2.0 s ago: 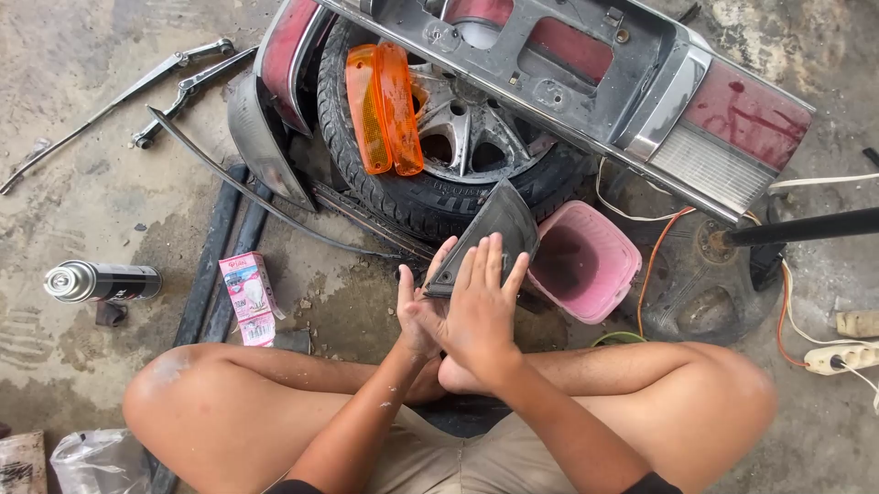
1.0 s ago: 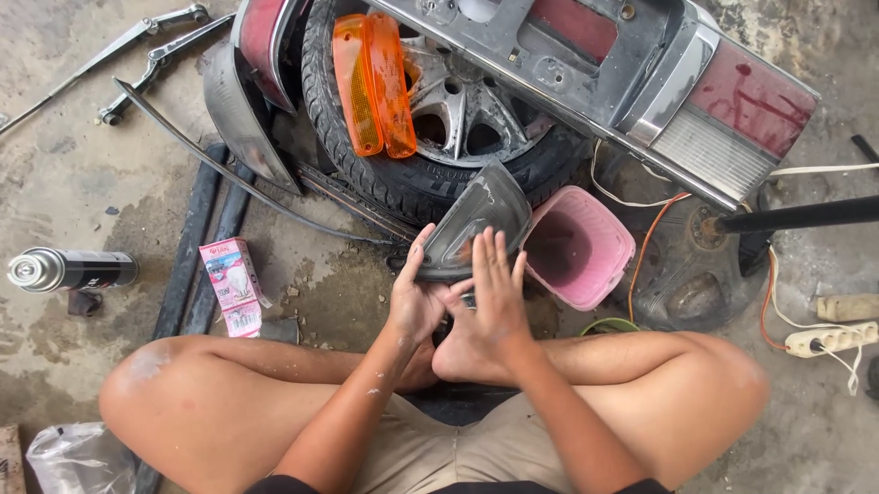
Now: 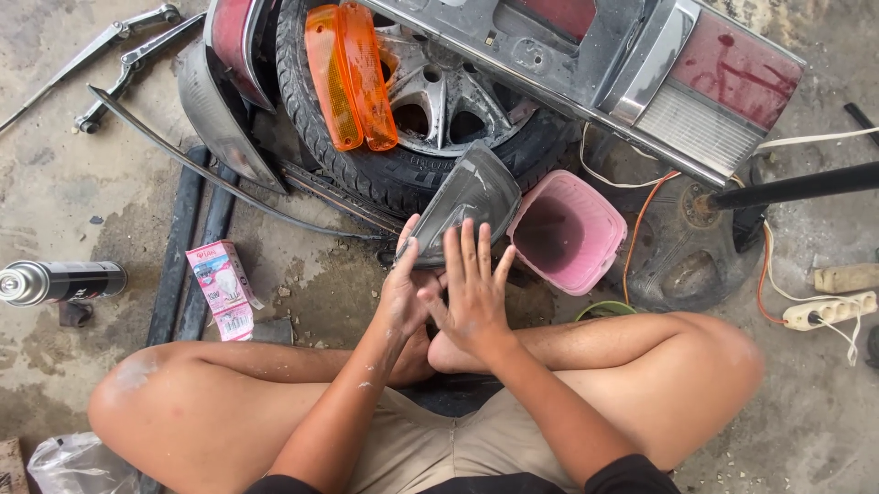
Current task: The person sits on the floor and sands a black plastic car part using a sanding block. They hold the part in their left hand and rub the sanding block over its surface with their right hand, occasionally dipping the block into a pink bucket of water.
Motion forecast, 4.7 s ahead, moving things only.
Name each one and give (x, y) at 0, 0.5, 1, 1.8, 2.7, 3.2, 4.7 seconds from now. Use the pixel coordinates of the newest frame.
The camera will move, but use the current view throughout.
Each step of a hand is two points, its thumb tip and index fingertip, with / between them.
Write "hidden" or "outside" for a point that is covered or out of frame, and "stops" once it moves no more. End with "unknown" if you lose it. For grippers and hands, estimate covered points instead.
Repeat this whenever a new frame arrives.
smoky grey plastic car corner lamp: (470, 206) (464, 206) (456, 222) (455, 214) (459, 210) (454, 214) (470, 200)
left hand: (410, 241)/(416, 216) (423, 243)/(424, 236) (418, 243)/(421, 239) (407, 236)/(417, 244) (414, 242)/(418, 216) (415, 236)/(419, 216) (407, 237)/(426, 220)
right hand: (418, 291)/(446, 231) (426, 263)/(427, 212) (479, 150)/(486, 135) (484, 222)/(513, 191) (533, 247)/(532, 241) (486, 224)/(474, 198) (439, 251)/(436, 233)

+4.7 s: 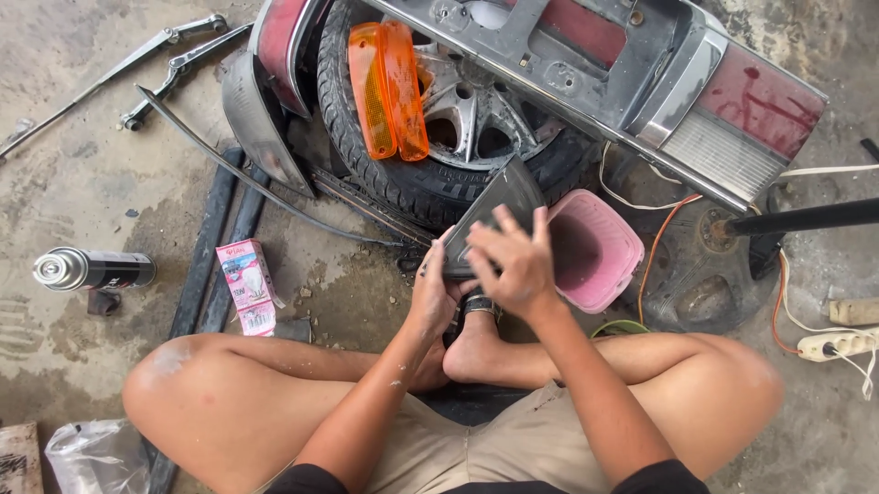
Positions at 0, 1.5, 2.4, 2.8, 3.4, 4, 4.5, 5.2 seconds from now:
smoky grey plastic car corner lamp: (499, 209) (500, 213) (512, 217) (481, 229) (469, 209) (461, 202) (464, 209) (475, 206)
left hand: (437, 241)/(454, 226) (422, 240)/(461, 224) (450, 251)/(472, 243) (456, 267)/(466, 243) (438, 260)/(478, 254) (411, 302)/(459, 225) (434, 248)/(492, 258) (462, 231)/(469, 252)
right hand: (469, 255)/(466, 238) (427, 287)/(442, 248) (449, 286)/(481, 240) (453, 307)/(465, 265) (430, 325)/(448, 270) (411, 339)/(439, 273) (405, 352)/(442, 278) (420, 340)/(460, 268)

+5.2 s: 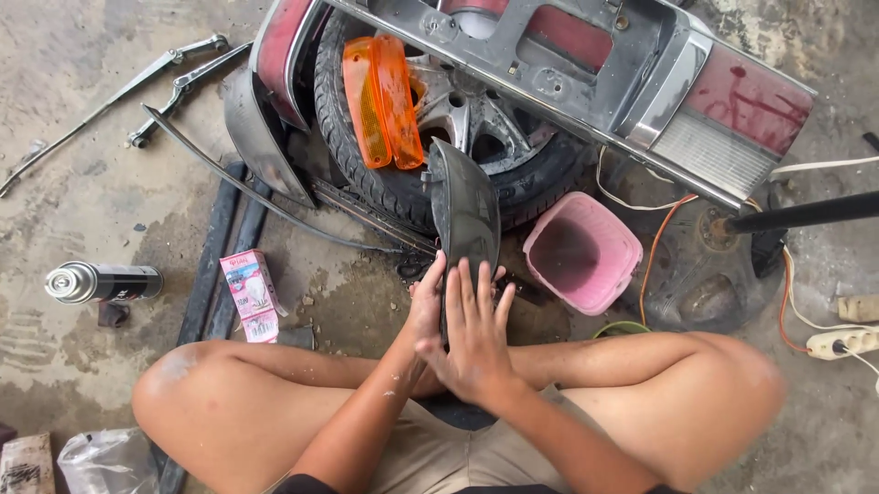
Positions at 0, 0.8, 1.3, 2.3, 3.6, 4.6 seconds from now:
left hand: (452, 238)/(462, 258) (455, 223)/(452, 249) (437, 243)/(493, 256) (430, 238)/(479, 249) (428, 246)/(474, 257) (432, 235)/(474, 244)
right hand: (414, 346)/(453, 274) (428, 288)/(465, 230) (404, 347)/(449, 275) (396, 359)/(430, 285) (392, 374)/(427, 292) (395, 350)/(426, 278)

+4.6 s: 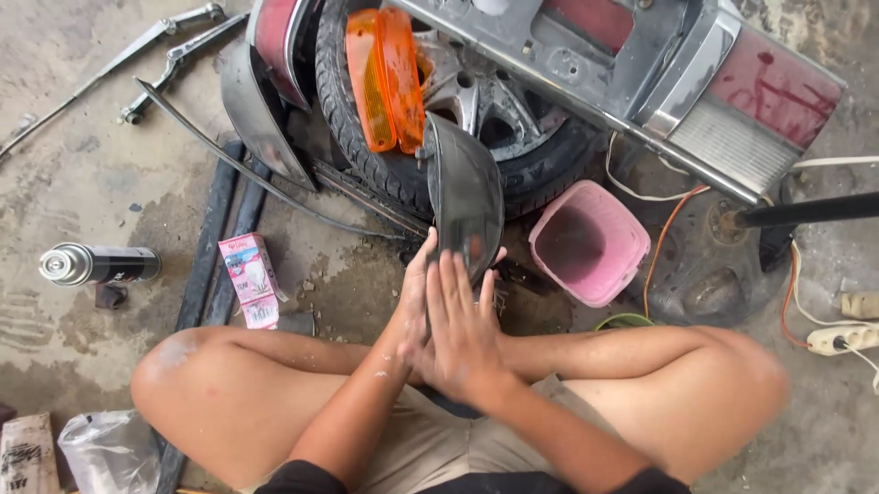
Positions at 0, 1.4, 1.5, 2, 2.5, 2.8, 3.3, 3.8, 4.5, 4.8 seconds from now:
dark sanding block: hidden hidden hidden hidden (438, 314) (446, 283) (433, 262) (437, 292) (431, 315) (479, 316)
left hand: (437, 224)/(480, 233) (444, 230)/(475, 237) (438, 240)/(456, 237) (441, 238)/(450, 224) (448, 236)/(492, 241) (438, 228)/(484, 231) (408, 298)/(443, 236) (435, 223)/(475, 227) (428, 218)/(467, 221) (432, 216)/(470, 221)
right hand: (397, 342)/(430, 269) (399, 365)/(434, 291) (411, 332)/(444, 268) (416, 312)/(450, 251) (407, 348)/(445, 284) (403, 361)/(438, 291) (398, 339)/(435, 274) (398, 370)/(431, 302) (439, 348)/(425, 306) (483, 335)/(456, 304)

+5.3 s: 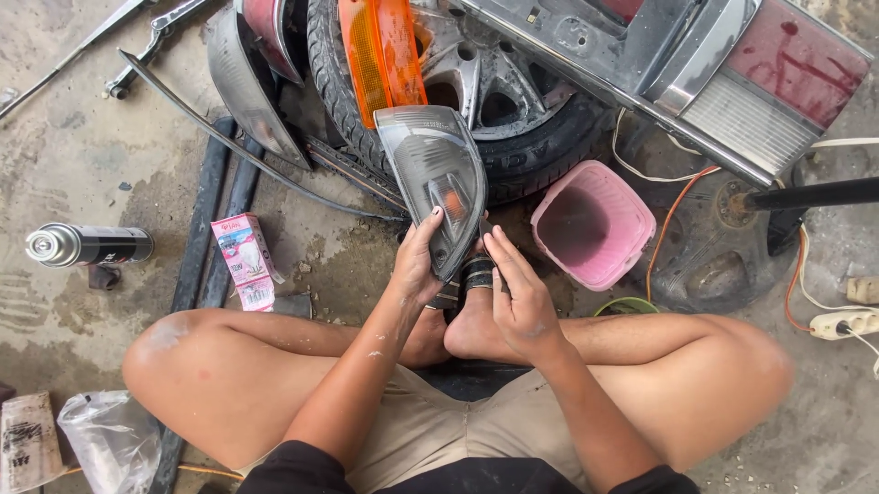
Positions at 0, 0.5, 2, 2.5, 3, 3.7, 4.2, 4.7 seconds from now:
smoky grey plastic car corner lamp: (437, 181) (450, 181) (461, 193) (458, 188) (457, 195) (460, 192) (459, 194) (451, 192)
dark sanding block: (494, 272) hidden (472, 244) (453, 255) (463, 253) (470, 237) (484, 224) (487, 212)
left hand: (448, 207)/(449, 202) (462, 252)/(457, 208) (440, 210)/(446, 204) (437, 210)/(447, 206) (435, 209)/(442, 205) (435, 210)/(443, 206) (437, 212)/(443, 207) (432, 202)/(439, 201)
right hand: (499, 269)/(483, 236) (521, 269)/(504, 237) (466, 268)/(455, 260) (445, 282)/(437, 278) (454, 287)/(443, 266) (458, 267)/(452, 245) (471, 260)/(465, 242) (480, 243)/(472, 227)

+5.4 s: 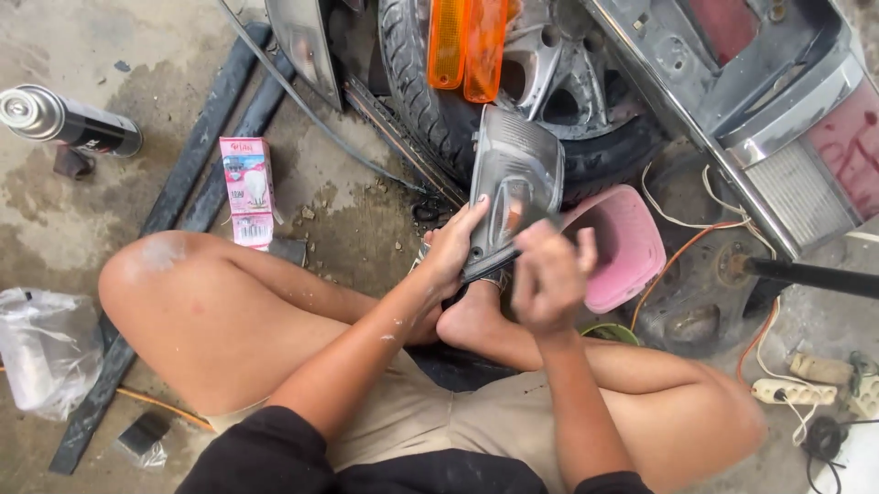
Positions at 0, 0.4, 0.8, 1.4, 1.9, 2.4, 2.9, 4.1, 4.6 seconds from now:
dark sanding block: (536, 225) (513, 240) (545, 227) (543, 226) (546, 235) (546, 246) (531, 244) (548, 235) (555, 233)
left hand: (492, 191)/(486, 188) (499, 186)/(489, 184) (499, 191)/(494, 192) (507, 190)/(499, 200) (515, 194)/(505, 205) (515, 194)/(505, 205) (517, 194)/(506, 205) (511, 195)/(504, 210) (508, 195)/(501, 212)
right hand: (527, 254)/(518, 241) (501, 277)/(490, 259) (543, 245)/(526, 239) (518, 252)/(521, 239) (515, 252)/(525, 240) (522, 244)/(530, 238) (524, 258)/(512, 255) (533, 250)/(519, 242) (552, 240)/(542, 232)

